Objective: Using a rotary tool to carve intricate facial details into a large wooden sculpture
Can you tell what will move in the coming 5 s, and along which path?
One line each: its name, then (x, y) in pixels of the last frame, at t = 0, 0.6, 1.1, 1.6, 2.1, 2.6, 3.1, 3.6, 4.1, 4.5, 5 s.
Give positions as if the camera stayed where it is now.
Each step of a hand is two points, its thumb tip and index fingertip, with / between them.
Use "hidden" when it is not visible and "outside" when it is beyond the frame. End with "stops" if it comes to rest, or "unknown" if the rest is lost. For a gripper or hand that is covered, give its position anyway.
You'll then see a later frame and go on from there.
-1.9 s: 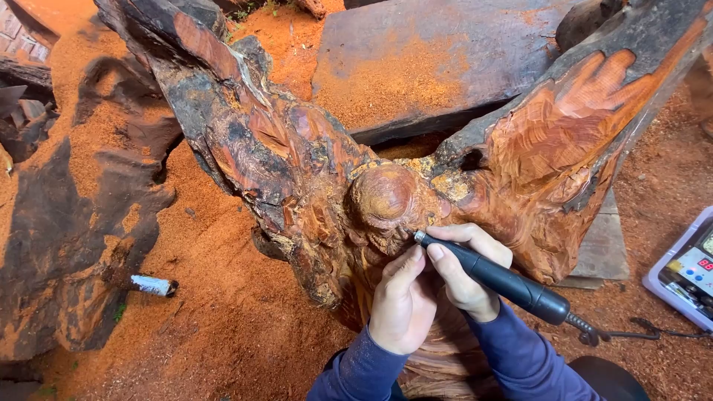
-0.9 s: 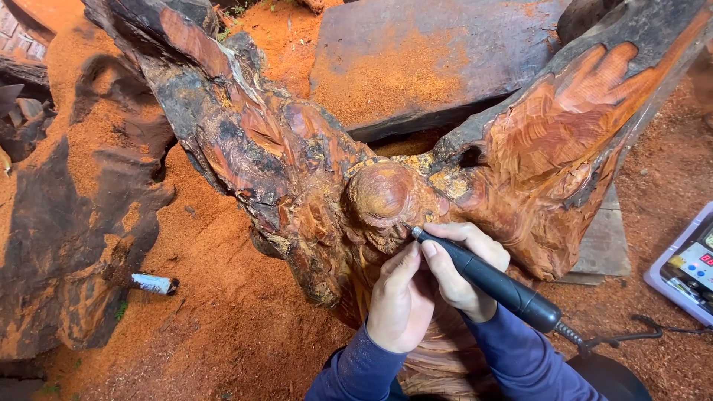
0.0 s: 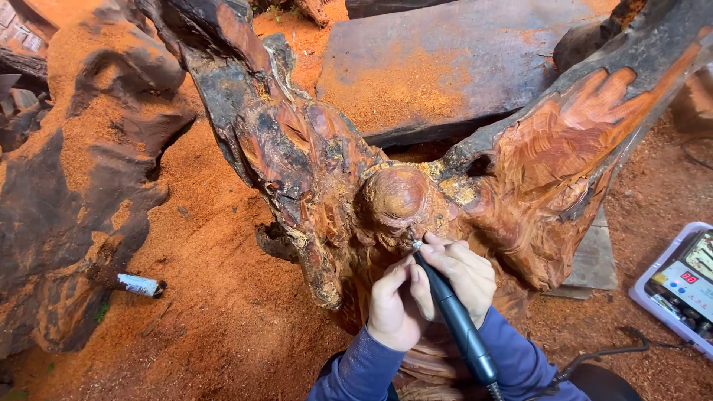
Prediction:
black rotary carving tool: (455, 313) (485, 296) (482, 296) (479, 301) (468, 304) (461, 310) (438, 319) (431, 317) (504, 297) (497, 283) (484, 295)
left hand: (411, 258)/(435, 243) (426, 258)/(439, 259) (424, 255)/(437, 255) (425, 258)/(442, 251) (417, 258)/(435, 250) (412, 259)/(425, 254) (409, 259)/(411, 281) (412, 258)/(404, 276) (449, 265)/(466, 251) (439, 256)/(455, 259) (433, 254)/(436, 267)
right hand: (415, 276)/(423, 253) (437, 258)/(440, 239) (434, 255)/(439, 239) (437, 265)/(439, 244) (425, 263)/(429, 244) (416, 268)/(423, 250) (400, 276)/(413, 257) (399, 268)/(411, 251) (460, 266)/(460, 245) (461, 268)/(454, 239) (450, 273)/(446, 245)

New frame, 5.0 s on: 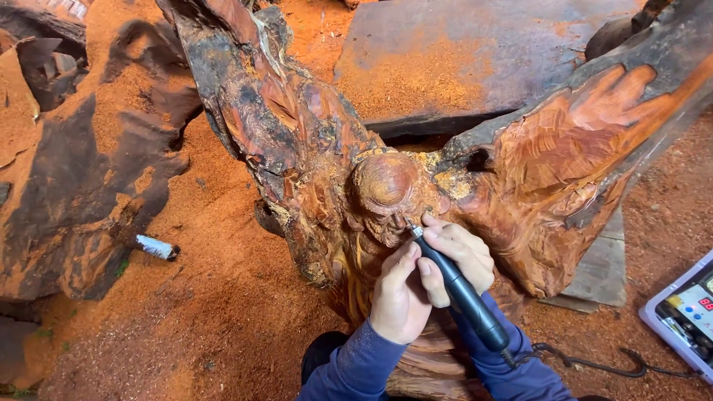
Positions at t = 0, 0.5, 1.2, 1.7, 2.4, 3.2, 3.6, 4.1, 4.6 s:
black rotary carving tool: (460, 290) (459, 288) (431, 297) (448, 308) (427, 294) (438, 293) (449, 289) (436, 294) (433, 292)
left hand: (418, 244)/(419, 257) (411, 246)/(427, 244) (401, 246)/(411, 248) (418, 264)/(438, 251) (403, 251)/(420, 247) (407, 251)/(428, 243) (415, 252)/(432, 242) (414, 246)/(427, 250) (413, 255)/(430, 245)
right hand: (424, 263)/(426, 235) (422, 261)/(422, 234) (398, 274)/(407, 245) (433, 333)/(445, 268) (391, 300)/(405, 260) (414, 295)/(419, 252) (425, 289)/(427, 245) (409, 291)/(418, 251) (405, 295)/(416, 257)

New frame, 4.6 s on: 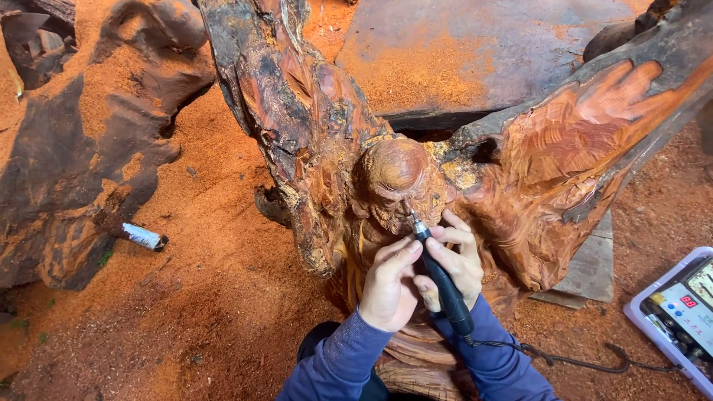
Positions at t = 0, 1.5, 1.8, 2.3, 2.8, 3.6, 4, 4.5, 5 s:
black rotary carving tool: (442, 278) (447, 277) (447, 277) (442, 284) (430, 285) (464, 272) stops
left hand: (423, 241)/(438, 233) (421, 240)/(437, 231) (423, 241)/(435, 232) (416, 248)/(429, 239) (412, 236)/(431, 233) (433, 246)/(438, 228) (427, 240)/(439, 227) (429, 236)/(445, 221) (435, 233)/(446, 230)
right hand: (414, 281)/(425, 244) (426, 276)/(432, 237) (427, 279)/(433, 238) (421, 288)/(422, 247) (399, 283)/(411, 246) (448, 276)/(447, 232) (441, 277)/(439, 232) (445, 273)/(441, 227) (441, 269)/(444, 227)

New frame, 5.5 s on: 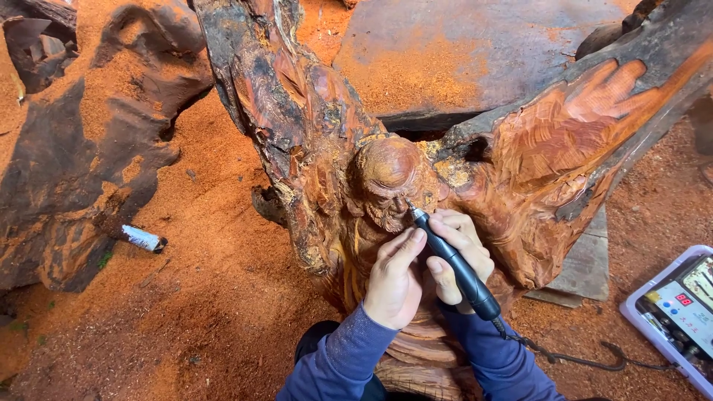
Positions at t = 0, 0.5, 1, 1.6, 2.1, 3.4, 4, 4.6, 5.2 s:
left hand: (426, 228)/(434, 225) (424, 224)/(436, 227) (426, 226)/(436, 231) (423, 225)/(432, 227) (426, 226)/(435, 224) (437, 234)/(445, 224) (429, 227)/(435, 216) (427, 230)/(434, 219) (442, 234)/(451, 226)
right hand: (432, 262)/(434, 223) (429, 259)/(432, 222) (433, 260)/(436, 222) (433, 258)/(433, 220) (434, 259)/(434, 221) (446, 262)/(446, 222) (438, 257)/(436, 218) (438, 258)/(436, 220) (445, 267)/(451, 223)

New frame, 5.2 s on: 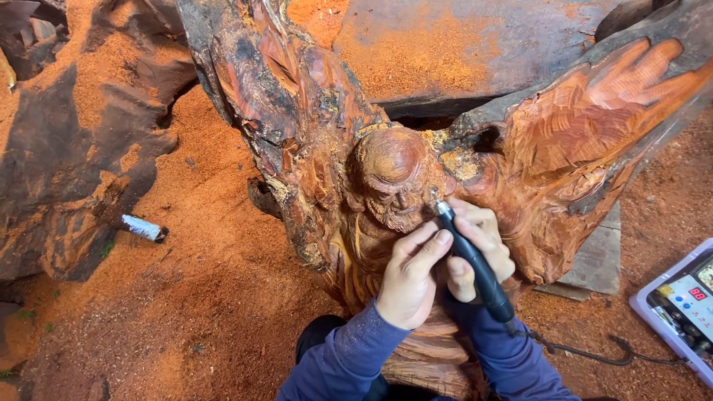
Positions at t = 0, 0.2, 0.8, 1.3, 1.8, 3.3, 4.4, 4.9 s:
black rotary carving tool: (475, 263) (445, 284) (455, 328) (607, 328) (563, 330) (481, 244) stops
left hand: (449, 231)/(459, 222) (414, 247)/(430, 249) (418, 300)/(442, 276) (476, 352)/(455, 354) (476, 350)/(481, 346) (452, 222)/(464, 211) (449, 217)/(467, 217) (452, 217)/(467, 220)
right hand: (453, 267)/(460, 219) (424, 289)/(424, 247) (437, 333)/(448, 290) (612, 328)/(642, 289) (558, 327)/(583, 282) (486, 256)/(472, 215) stops

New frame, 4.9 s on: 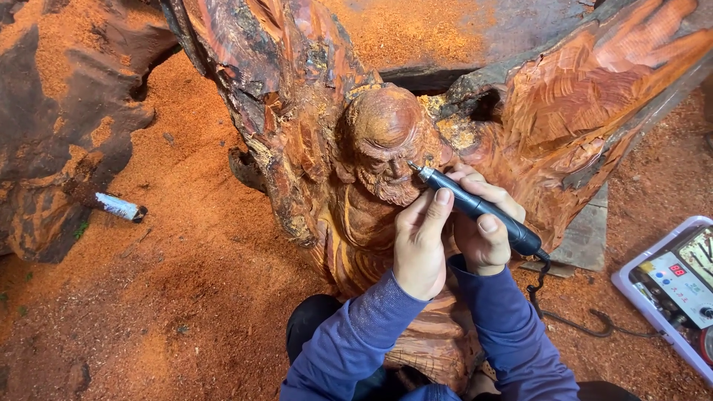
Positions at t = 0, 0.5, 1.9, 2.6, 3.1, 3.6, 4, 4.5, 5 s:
black rotary carving tool: (480, 209) (482, 209) (480, 201) (480, 199) (482, 197) (481, 195) (480, 195) (449, 262) (383, 246)
left hand: (450, 181)/(465, 184) (453, 183)/(469, 183) (458, 182)/(473, 202) (457, 183)/(472, 201) (463, 179)/(478, 198) (463, 178)/(479, 195) (464, 184)/(472, 172) (435, 241)/(457, 225) (377, 218)/(400, 229)
right hand: (482, 222)/(467, 184) (484, 221)/(468, 181) (508, 221)/(485, 179) (509, 220)/(486, 179) (514, 216)/(490, 179) (514, 216)/(490, 178) (515, 214)/(490, 178) (434, 302)/(461, 259) (360, 273)/(380, 246)

